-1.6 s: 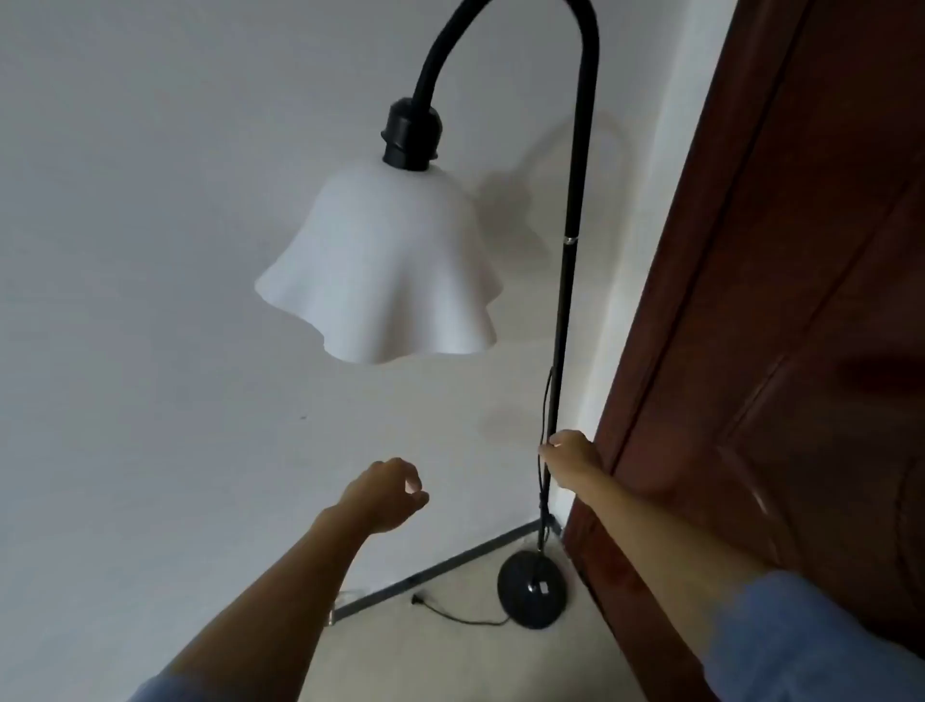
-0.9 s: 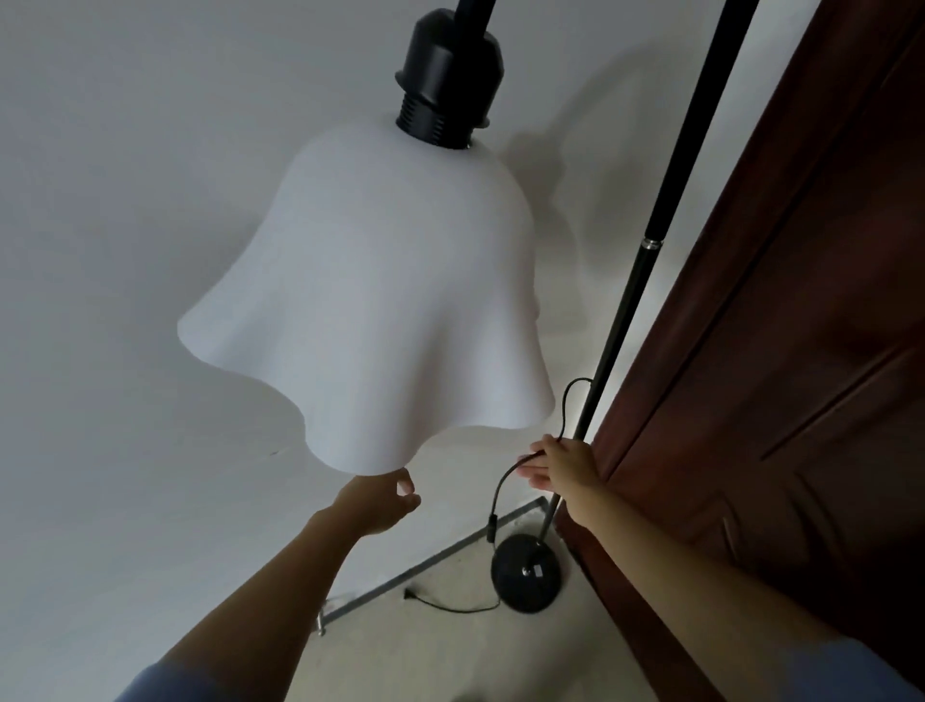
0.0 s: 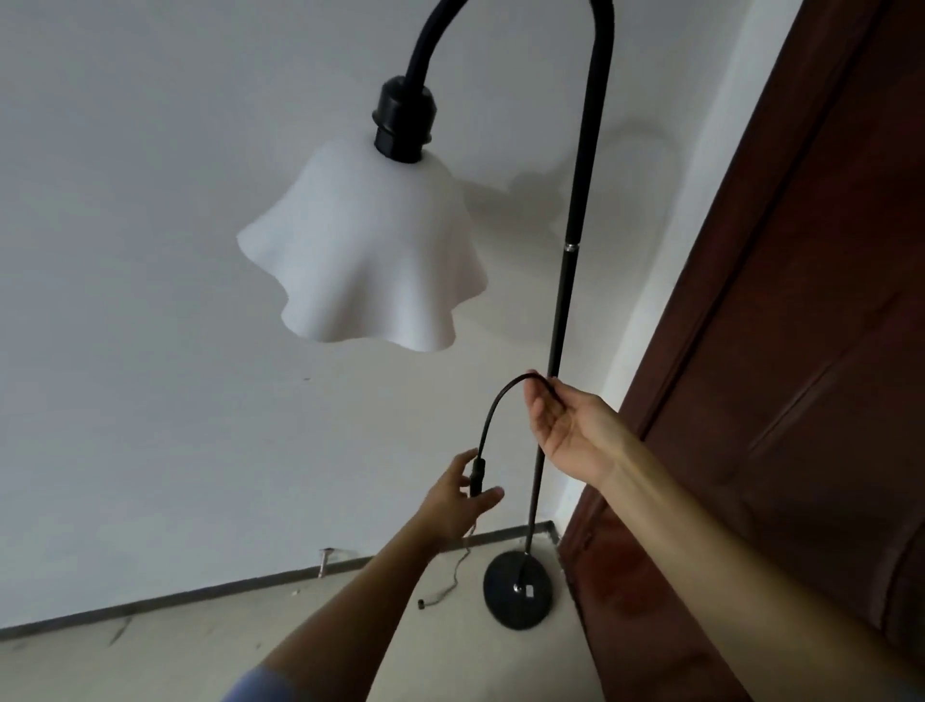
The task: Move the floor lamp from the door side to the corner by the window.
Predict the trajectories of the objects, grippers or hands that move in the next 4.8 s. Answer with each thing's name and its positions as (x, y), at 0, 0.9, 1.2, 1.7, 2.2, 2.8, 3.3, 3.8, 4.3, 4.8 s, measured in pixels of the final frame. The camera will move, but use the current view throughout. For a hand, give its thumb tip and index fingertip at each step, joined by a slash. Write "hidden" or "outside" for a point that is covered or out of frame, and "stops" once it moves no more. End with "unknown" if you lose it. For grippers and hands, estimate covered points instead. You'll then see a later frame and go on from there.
black floor lamp with white shade: (568, 275) (568, 275) (568, 275) (568, 275) (568, 275) (568, 275) (554, 260) (371, 276) outside outside
black power cord with switch: (478, 470) (426, 450) (410, 417) (403, 455) (436, 473) (448, 499) (457, 462) (379, 601) outside outside
left hand: (501, 488)/(481, 454) (392, 506)/(367, 531) (358, 485)/(361, 512) (309, 511)/(308, 539) (351, 538)/(342, 567) (331, 504)/(323, 529) (404, 489)/(403, 499) (260, 581)/(268, 592) outside outside
right hand: (542, 379)/(527, 378) (538, 379)/(516, 395) (498, 365)/(478, 389) (543, 383)/(526, 388) (519, 446)/(508, 443) (537, 497)/(546, 549) (514, 313)/(530, 338) (365, 335)/(405, 350) outside outside

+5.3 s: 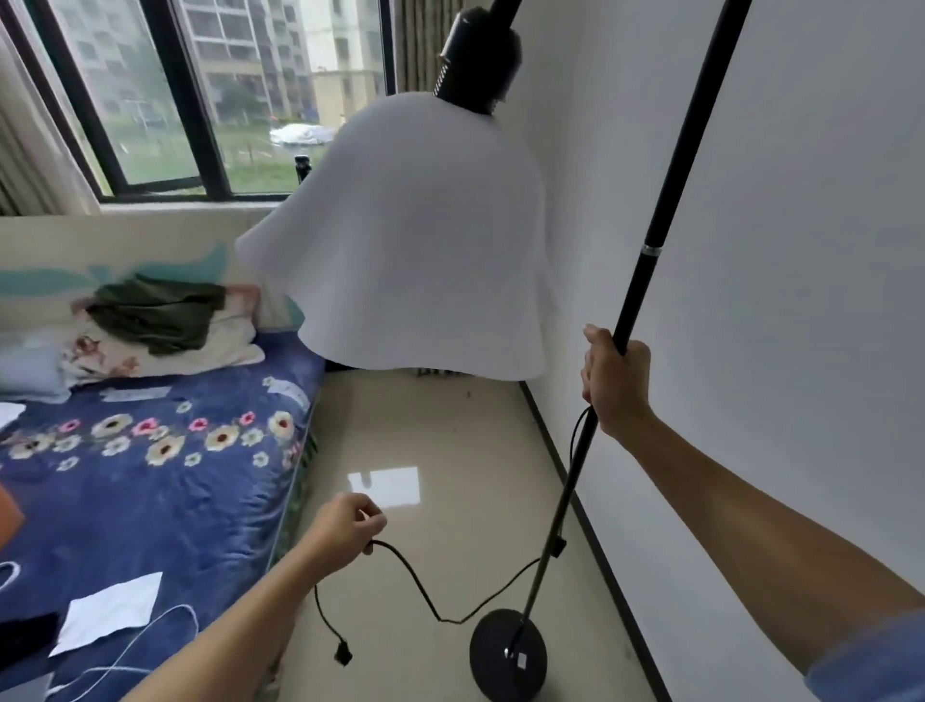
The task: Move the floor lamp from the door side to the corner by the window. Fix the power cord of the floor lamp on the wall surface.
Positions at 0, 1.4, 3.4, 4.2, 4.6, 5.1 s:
black floor lamp with white shade: (642, 279) (523, 192) (469, 318) stops
black power cord with switch: (445, 621) (435, 283) (453, 238) (504, 313) (510, 331) (514, 325)
left hand: (385, 519)/(382, 530) (419, 255)/(418, 257) (448, 254)/(444, 254) (493, 315)/(495, 315) (504, 351)/(505, 348) (513, 355)/(514, 355)
right hand: (585, 330)/(616, 366) (484, 182)/(490, 189) (494, 236)/(495, 237) (514, 333)/(516, 338) (521, 366)/(522, 371) (536, 361)/(535, 366)

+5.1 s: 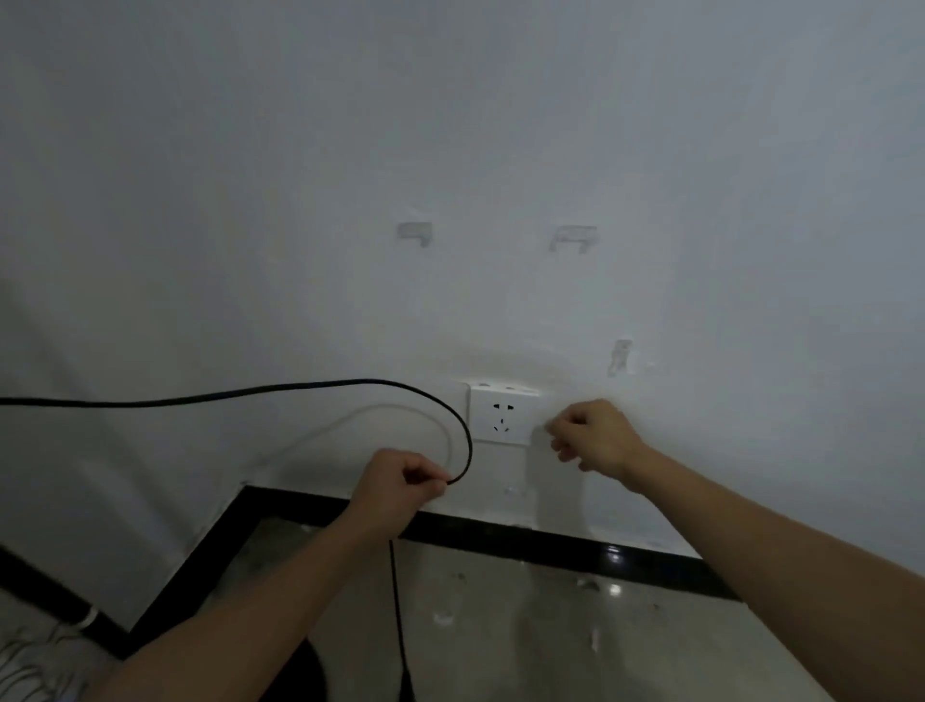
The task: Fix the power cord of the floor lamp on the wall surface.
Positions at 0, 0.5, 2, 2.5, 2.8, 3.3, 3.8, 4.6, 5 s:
black power cord with switch: (318, 384) (322, 377) (294, 358) (284, 353) (296, 323) (360, 260) (368, 235) stops
left hand: (443, 487)/(447, 481) (467, 485)/(467, 480) (382, 252)/(372, 256) (376, 235)/(369, 243) (392, 252)/(405, 216) (488, 305)/(511, 272) (519, 282)/(506, 306) (519, 269)/(511, 299) (508, 251)/(502, 285)
right hand: (550, 424)/(555, 441) (477, 393)/(471, 410) (416, 199)/(430, 207) (451, 288)/(451, 294) (517, 370)/(515, 380) (560, 324)/(561, 346) (609, 267)/(608, 258) (598, 223)/(596, 221) (603, 209)/(608, 212)

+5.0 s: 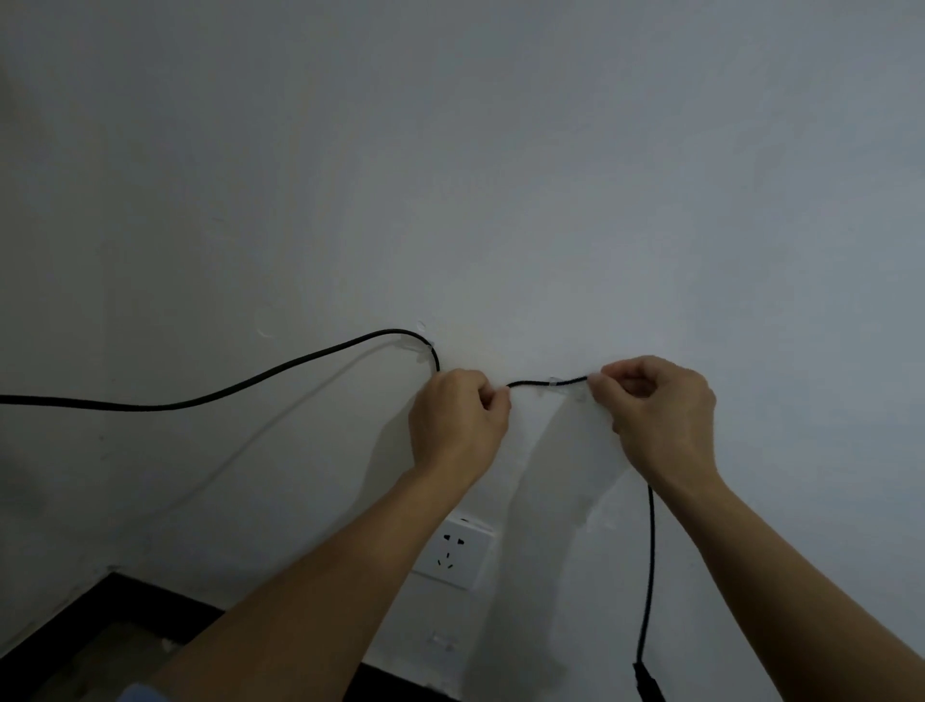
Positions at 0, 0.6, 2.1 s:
black power cord with switch: (376, 334) (381, 333) (426, 345)
left hand: (503, 385)/(489, 416) (479, 403)/(480, 389) (560, 644)/(560, 665)
right hand: (596, 372)/(599, 375) (607, 443)/(603, 459) (586, 508)/(603, 498)

